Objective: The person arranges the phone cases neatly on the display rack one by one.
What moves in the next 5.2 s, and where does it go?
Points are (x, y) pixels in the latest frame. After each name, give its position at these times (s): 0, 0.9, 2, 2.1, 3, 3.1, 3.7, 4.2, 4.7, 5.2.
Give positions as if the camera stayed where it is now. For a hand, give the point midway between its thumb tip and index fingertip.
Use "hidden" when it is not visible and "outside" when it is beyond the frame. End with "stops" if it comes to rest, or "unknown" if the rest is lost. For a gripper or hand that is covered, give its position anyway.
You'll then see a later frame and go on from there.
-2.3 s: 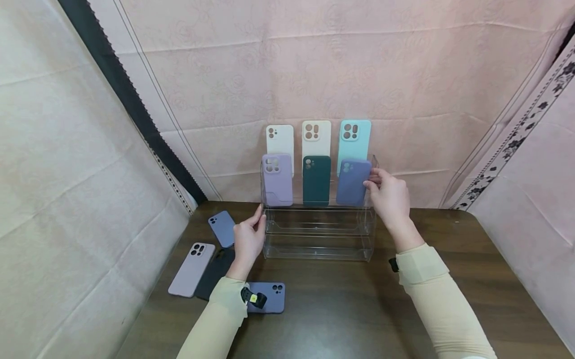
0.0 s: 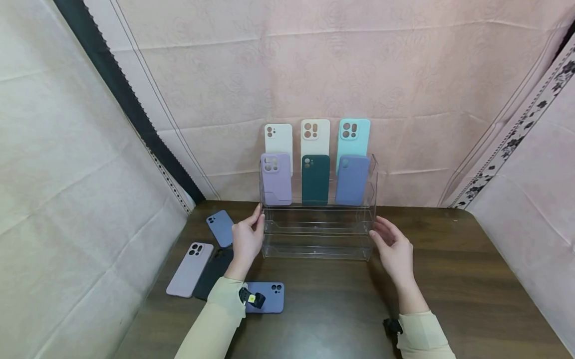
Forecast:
slate blue phone case: (261, 297) (261, 297) (261, 297) (261, 297) (256, 298) (256, 298) (257, 298) (262, 287) (282, 256) (304, 235)
left hand: (260, 209) (259, 209) (264, 290) (264, 293) (264, 297) (264, 297) (264, 295) (267, 279) (275, 249) (292, 231)

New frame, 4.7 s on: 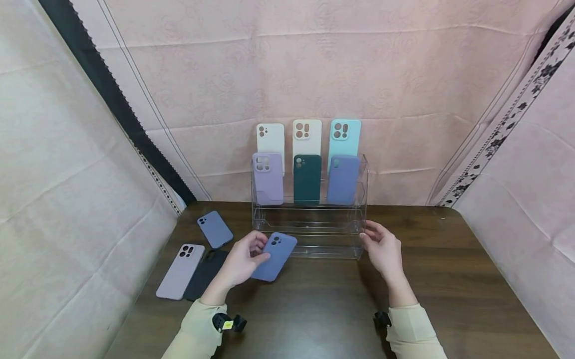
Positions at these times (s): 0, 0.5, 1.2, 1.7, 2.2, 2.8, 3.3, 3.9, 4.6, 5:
slate blue phone case: (274, 256) (297, 235) (320, 209) (337, 207) (338, 206) (342, 210) stops
left hand: (267, 249) (284, 231) (307, 207) (324, 203) (326, 201) (332, 204) (333, 204) (331, 204) (325, 209) (305, 227)

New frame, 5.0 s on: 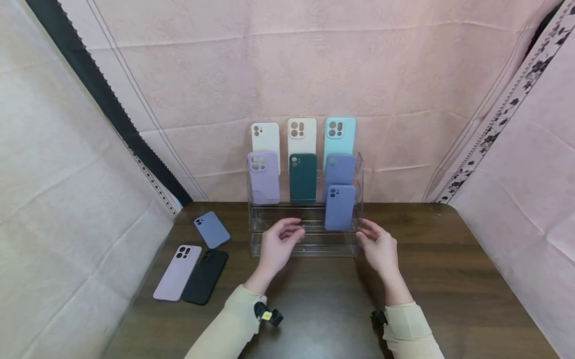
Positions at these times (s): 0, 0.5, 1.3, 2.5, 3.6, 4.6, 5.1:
black phone case: (205, 276) (205, 276) (206, 276) (211, 278) (211, 281) (217, 265) (243, 239)
left hand: (301, 226) (254, 264) (207, 264) (213, 267) (209, 263) (211, 248) (233, 234)

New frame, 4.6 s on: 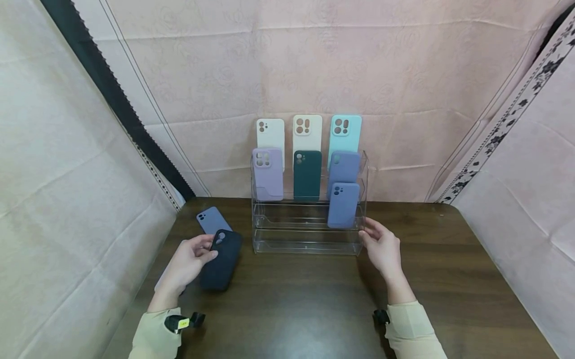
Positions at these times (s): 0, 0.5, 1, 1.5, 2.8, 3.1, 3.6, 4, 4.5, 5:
black phone case: (221, 260) (248, 236) (280, 219) (293, 208) (303, 203) stops
left hand: (214, 243) (236, 230) (267, 213) (280, 203) (292, 196) stops

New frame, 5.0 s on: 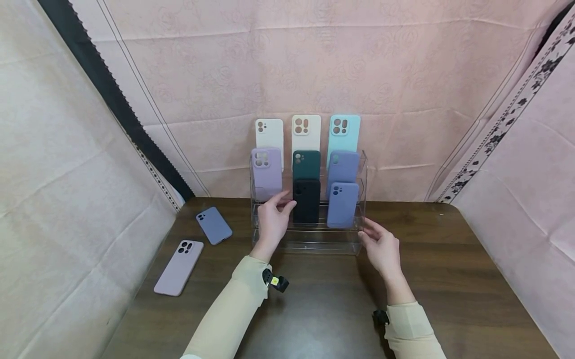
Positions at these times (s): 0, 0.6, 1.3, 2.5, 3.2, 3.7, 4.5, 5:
lilac phone case: (179, 267) (179, 267) (179, 267) (180, 267) (181, 268) (180, 269) (193, 271) (192, 270)
left hand: (291, 196) (285, 202) (236, 224) (184, 251) (181, 254) (180, 255) (183, 254) (190, 262)

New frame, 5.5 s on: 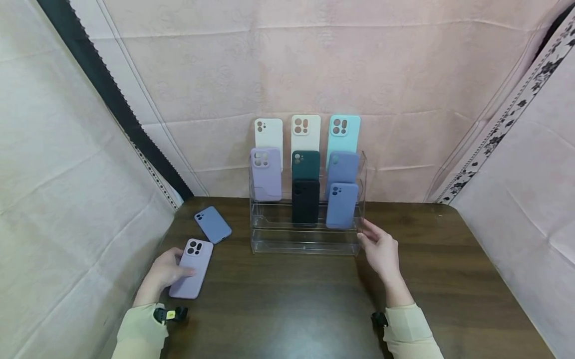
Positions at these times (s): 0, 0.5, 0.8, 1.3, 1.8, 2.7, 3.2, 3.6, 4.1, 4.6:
lilac phone case: (191, 268) (195, 254) (215, 230) (258, 197) (271, 201) (273, 202) (269, 206) stops
left hand: (186, 263) (186, 251) (205, 227) (247, 195) (258, 198) (263, 201) (259, 197) (253, 187) stops

